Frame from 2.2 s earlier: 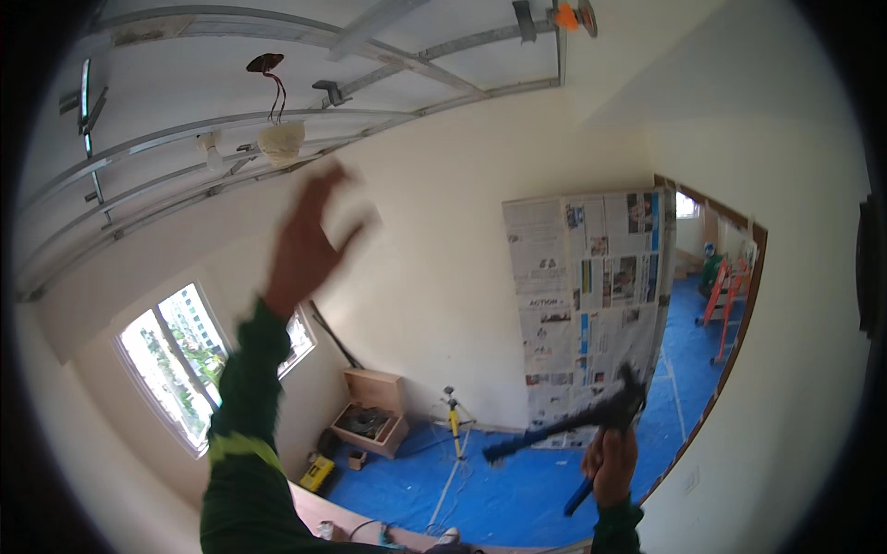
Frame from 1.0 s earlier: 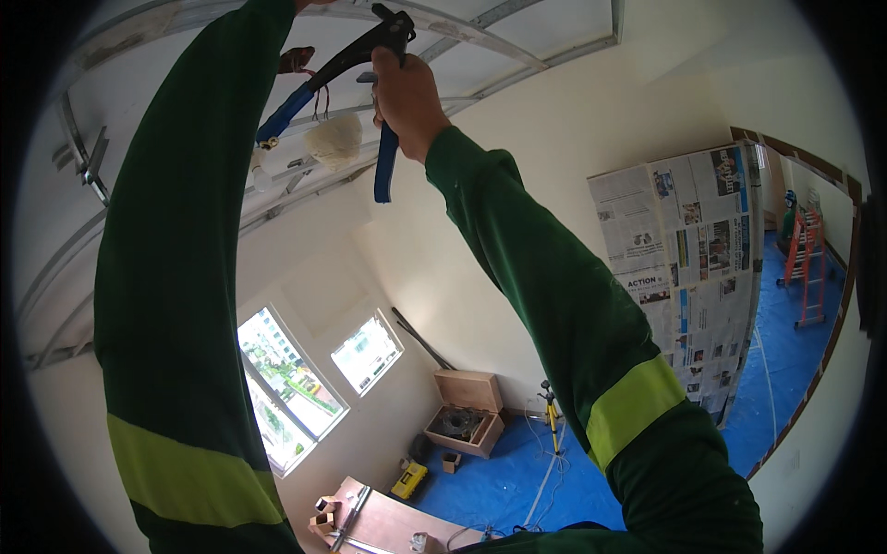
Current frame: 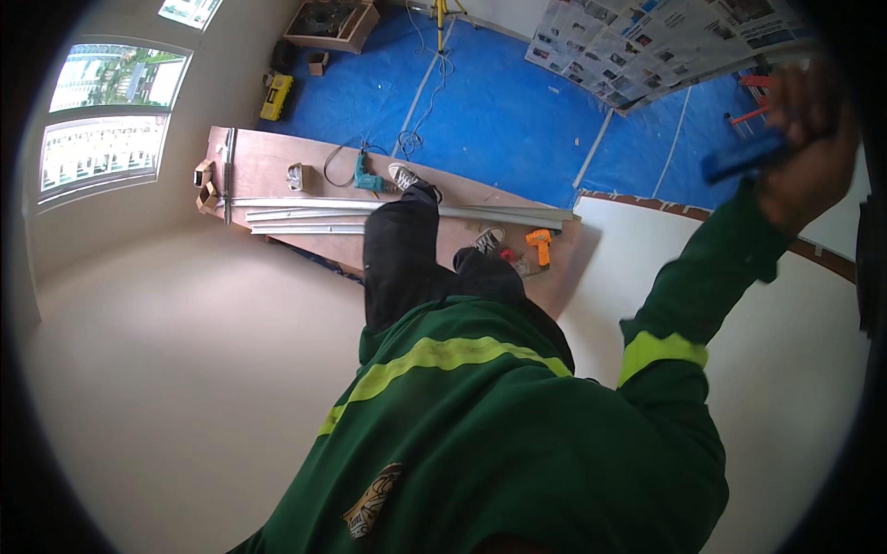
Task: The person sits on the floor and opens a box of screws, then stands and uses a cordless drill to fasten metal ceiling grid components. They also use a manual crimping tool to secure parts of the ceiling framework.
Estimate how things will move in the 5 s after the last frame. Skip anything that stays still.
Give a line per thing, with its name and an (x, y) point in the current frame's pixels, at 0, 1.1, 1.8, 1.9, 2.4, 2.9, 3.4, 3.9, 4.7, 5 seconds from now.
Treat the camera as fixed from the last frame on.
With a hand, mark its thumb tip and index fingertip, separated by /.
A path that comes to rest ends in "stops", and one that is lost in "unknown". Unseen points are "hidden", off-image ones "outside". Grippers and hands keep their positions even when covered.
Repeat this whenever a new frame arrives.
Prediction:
black hand rivet gun with blue handles: (769, 145) (481, 274) (461, 238) (463, 240) (450, 280) (442, 294) (440, 285) stops
left hand: (380, 245)/(375, 221) (365, 372)/(368, 376) (353, 347)/(357, 347) (367, 373)/(369, 373) (313, 297)/(316, 299) (297, 204)/(295, 201) (295, 190)/(297, 184) (302, 188)/(298, 186) (292, 212)/(286, 212) (313, 245)/(315, 246)

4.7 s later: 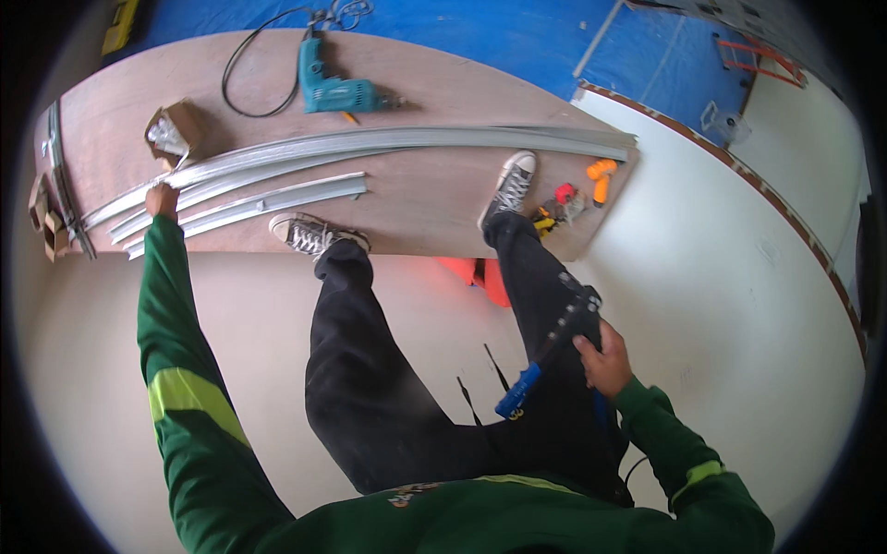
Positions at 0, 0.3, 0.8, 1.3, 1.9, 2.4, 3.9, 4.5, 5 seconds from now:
black hand rivet gun with blue handles: (571, 327) (565, 315) (676, 265) (791, 375) hidden hidden hidden hidden hidden
left hand: (177, 187)/(168, 191) (247, 257)/(250, 254) (480, 411)/(471, 389) (792, 415)/(797, 368) unknown
right hand: (578, 339)/(579, 333) (575, 329)/(575, 323) (680, 288)/(676, 261) (791, 393)/(779, 367) unknown

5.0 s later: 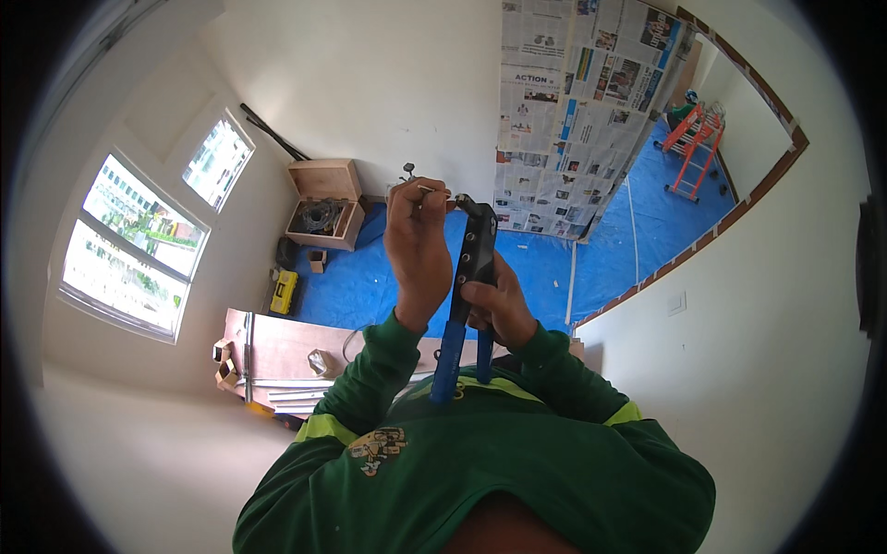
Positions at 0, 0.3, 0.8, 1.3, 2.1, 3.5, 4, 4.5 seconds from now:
black hand rivet gun with blue handles: (474, 266) (473, 265) (481, 267) (484, 265) (490, 235) hidden hidden hidden
small silver blind rivet: (437, 194) (442, 189) (447, 190) (452, 189) (480, 161) hidden hidden hidden
left hand: (440, 198)/(442, 192) (445, 192)/(450, 192) (450, 194)/(456, 195) (455, 194)/(460, 196) (483, 195)/(482, 175) unknown
right hand: (463, 287)/(463, 259) (461, 289)/(463, 258) (466, 292)/(468, 257) (468, 292)/(472, 255) (497, 252)/(494, 236) unknown

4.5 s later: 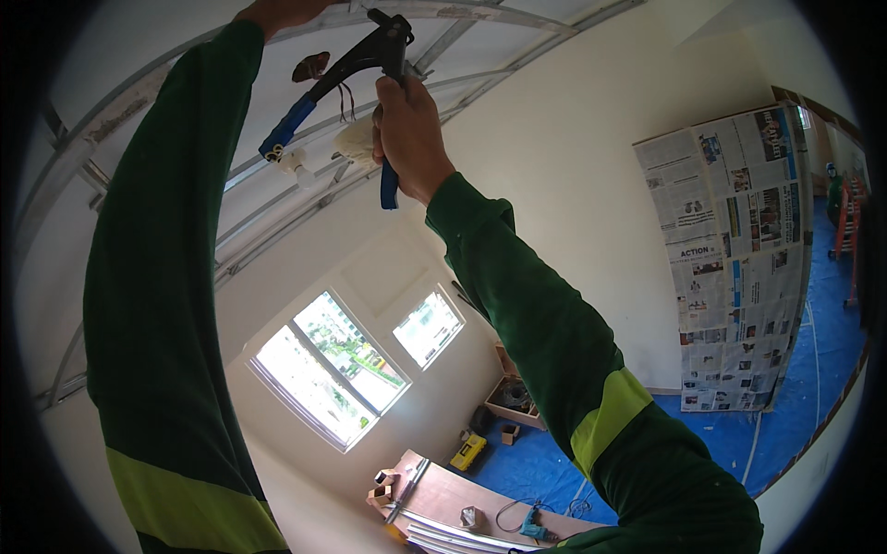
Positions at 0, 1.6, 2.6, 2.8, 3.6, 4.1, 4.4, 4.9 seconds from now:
black hand rivet gun with blue handles: (373, 54) (392, 62) (390, 55) (391, 55) (385, 56) (387, 55) (389, 53) (397, 54)
right hand: (383, 81)/(380, 97) (412, 84)/(394, 93) (410, 77)/(393, 87) (416, 75)/(397, 86) (395, 81)/(387, 90) (398, 79)/(390, 89) (403, 80)/(393, 90) (414, 79)/(402, 90)

